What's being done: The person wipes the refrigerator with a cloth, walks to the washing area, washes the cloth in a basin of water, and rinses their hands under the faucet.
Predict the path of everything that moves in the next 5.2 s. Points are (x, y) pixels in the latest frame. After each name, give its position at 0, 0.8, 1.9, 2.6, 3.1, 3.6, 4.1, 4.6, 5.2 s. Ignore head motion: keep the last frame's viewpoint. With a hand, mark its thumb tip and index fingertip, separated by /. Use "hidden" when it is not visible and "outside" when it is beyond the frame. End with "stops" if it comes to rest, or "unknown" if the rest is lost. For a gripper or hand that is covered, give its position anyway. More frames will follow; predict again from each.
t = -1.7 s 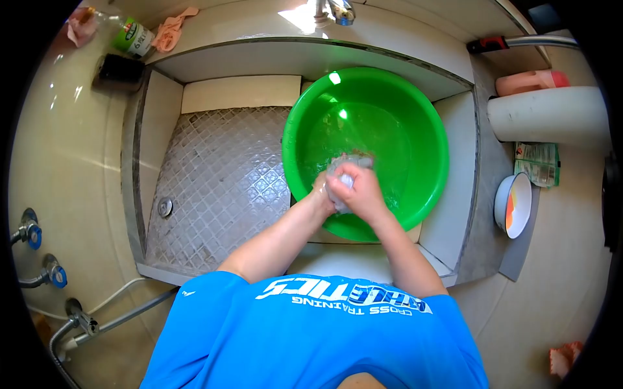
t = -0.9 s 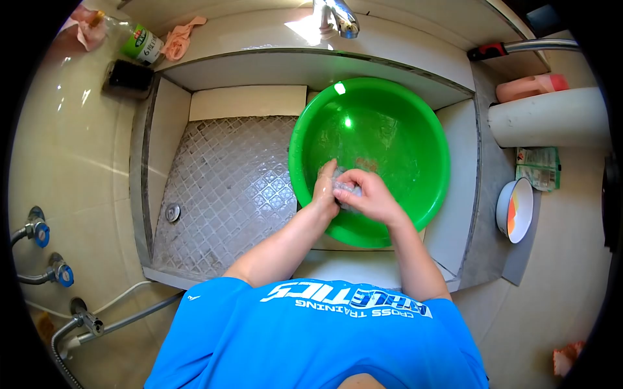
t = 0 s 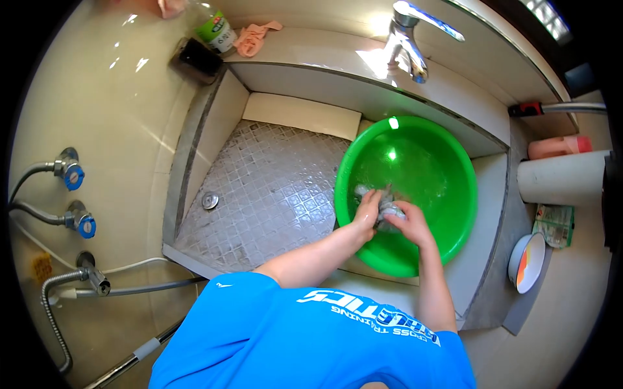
light gray cloth: (386, 208) (397, 201) (390, 207) (400, 205) (383, 209) (401, 206) (382, 216) (400, 203) (391, 217)
left hand: (381, 192)/(376, 189) (385, 196)/(373, 190) (384, 194)/(375, 191) (385, 199)/(380, 191) (383, 195)/(394, 198) (382, 196)/(373, 187) (385, 196)/(393, 199) (384, 197)/(371, 190) (389, 198)/(391, 197)
right hand: (388, 216)/(390, 205) (408, 211)/(415, 205) (393, 209)/(396, 203) (421, 209)/(432, 200) (374, 216)/(377, 214) (427, 210)/(441, 199) (386, 206)/(388, 202) (416, 212)/(426, 202) (400, 199)/(402, 199)

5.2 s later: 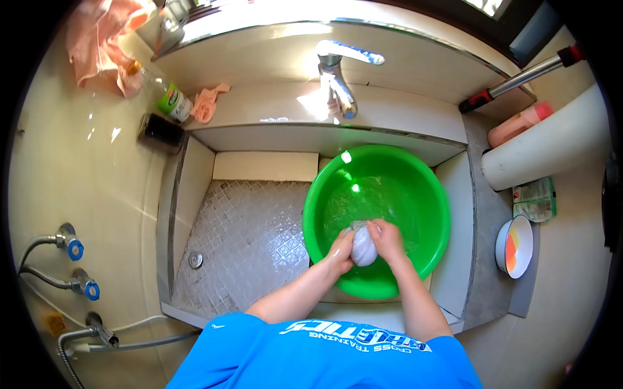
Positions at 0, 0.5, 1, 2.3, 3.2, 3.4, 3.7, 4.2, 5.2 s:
light gray cloth: (363, 244) (360, 235) (367, 244) (367, 236) (368, 232) (355, 235) (359, 250) (364, 234) (359, 236)
left hand: (357, 228)/(360, 226) (349, 226)/(338, 223) (360, 230)/(364, 228) (352, 227)/(346, 226) (353, 229)/(343, 224) (346, 226)/(343, 227) (360, 228)/(371, 231) (352, 228)/(348, 226) (351, 227)/(345, 223)
right hand: (367, 226)/(370, 226) (368, 240)/(371, 228) (377, 224)/(379, 221) (381, 236)/(388, 229) (387, 236)/(398, 223) (354, 244)/(356, 238) (357, 230)/(360, 235) (374, 239)/(383, 225) (363, 245)/(368, 238)

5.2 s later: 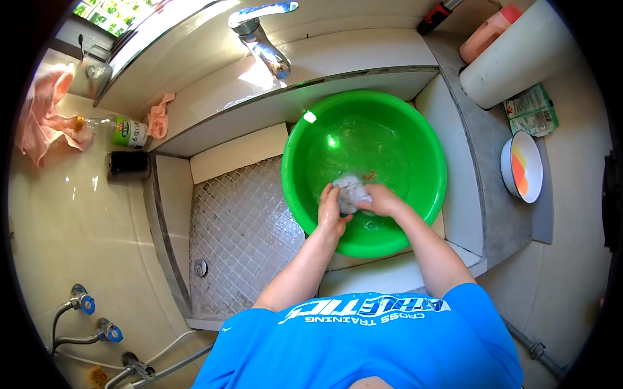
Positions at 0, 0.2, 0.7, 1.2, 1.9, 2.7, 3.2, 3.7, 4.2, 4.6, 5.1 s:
light gray cloth: (350, 194) (341, 206) (364, 188) (346, 201) (337, 198) (343, 193) (363, 193) (339, 201) (362, 184) (338, 196) (367, 186)
left hand: (337, 187)/(332, 185) (327, 182)/(341, 181) (334, 184)/(329, 185) (343, 182)/(358, 180) (325, 182)/(342, 177) (329, 183)/(337, 184) (342, 184)/(345, 183) (326, 182)/(343, 183) (341, 187)/(341, 186) (329, 183)/(340, 181) (345, 186)/(344, 185)
right hand: (357, 202)/(361, 192) (337, 207)/(339, 210) (386, 177)/(397, 174) (339, 194)/(347, 195) (332, 213)/(340, 206) (341, 202)/(350, 199) (380, 176)/(385, 176) (333, 217)/(336, 206) (391, 171)/(398, 168) (338, 213)/(335, 204) (392, 174)/(398, 168)

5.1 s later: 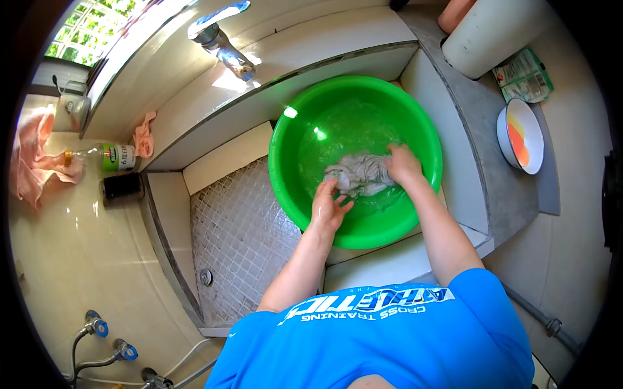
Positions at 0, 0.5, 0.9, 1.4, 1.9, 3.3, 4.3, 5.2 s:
light gray cloth: (360, 174) (335, 195) (359, 180) (331, 190) (350, 164) (345, 195) (349, 193) (346, 200)
left hand: (336, 178)/(336, 176) (326, 176)/(343, 176) (331, 179)/(329, 177) (323, 173)/(341, 169) (332, 177)/(324, 172) (334, 175)/(349, 172) (339, 177)/(345, 174) (338, 180)/(350, 175)
right hand: (384, 158)/(390, 151) (328, 204)/(338, 199) (387, 155)/(392, 152) (325, 208)/(326, 200) (383, 153)/(388, 138) (336, 177)/(342, 177) (343, 168)/(350, 173) (336, 178)/(341, 184)

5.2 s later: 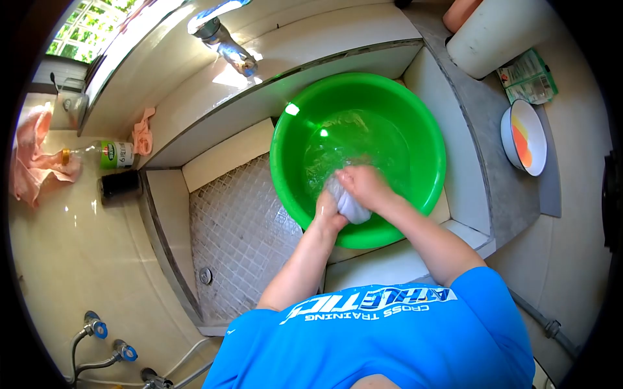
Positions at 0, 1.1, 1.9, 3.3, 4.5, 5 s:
light gray cloth: (349, 199) (352, 188) (323, 217) (346, 187) (365, 180) (334, 193)
left hand: (341, 178)/(352, 174) (339, 172)/(355, 170) (323, 179)/(341, 177) (341, 174)/(355, 176) (349, 173)/(352, 168) (319, 171)/(338, 171)
right hand: (339, 177)/(343, 182) (355, 165)/(357, 169) (319, 222)/(327, 216) (344, 173)/(349, 173) (379, 157)/(386, 150) (329, 209)/(329, 196)

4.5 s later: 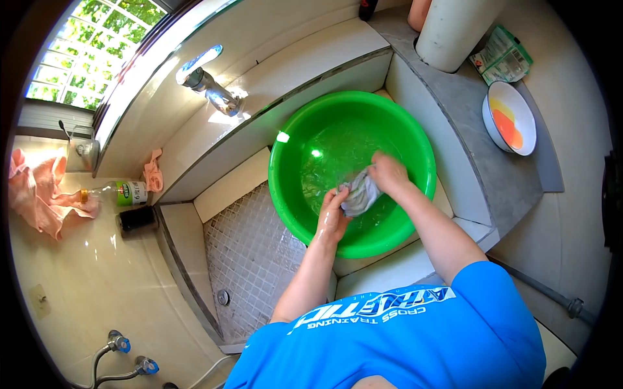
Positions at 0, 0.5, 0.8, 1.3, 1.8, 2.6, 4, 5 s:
light gray cloth: (359, 193) (330, 208) (345, 205) (351, 191) (345, 206) (341, 216) (361, 184) (357, 202)
left hand: (342, 188)/(346, 182) (316, 190)/(334, 187) (333, 190)/(347, 187) (333, 189)/(336, 189) (329, 188)/(346, 185) (321, 189)/(337, 185) (333, 190)/(321, 184) (339, 184)/(346, 180)
right hand: (369, 168)/(376, 160) (323, 223)/(323, 211) (334, 189)/(339, 185) (362, 198)/(361, 182) (333, 194)/(340, 190) (328, 222)/(323, 209) (379, 166)/(383, 155) (348, 200)/(336, 193)

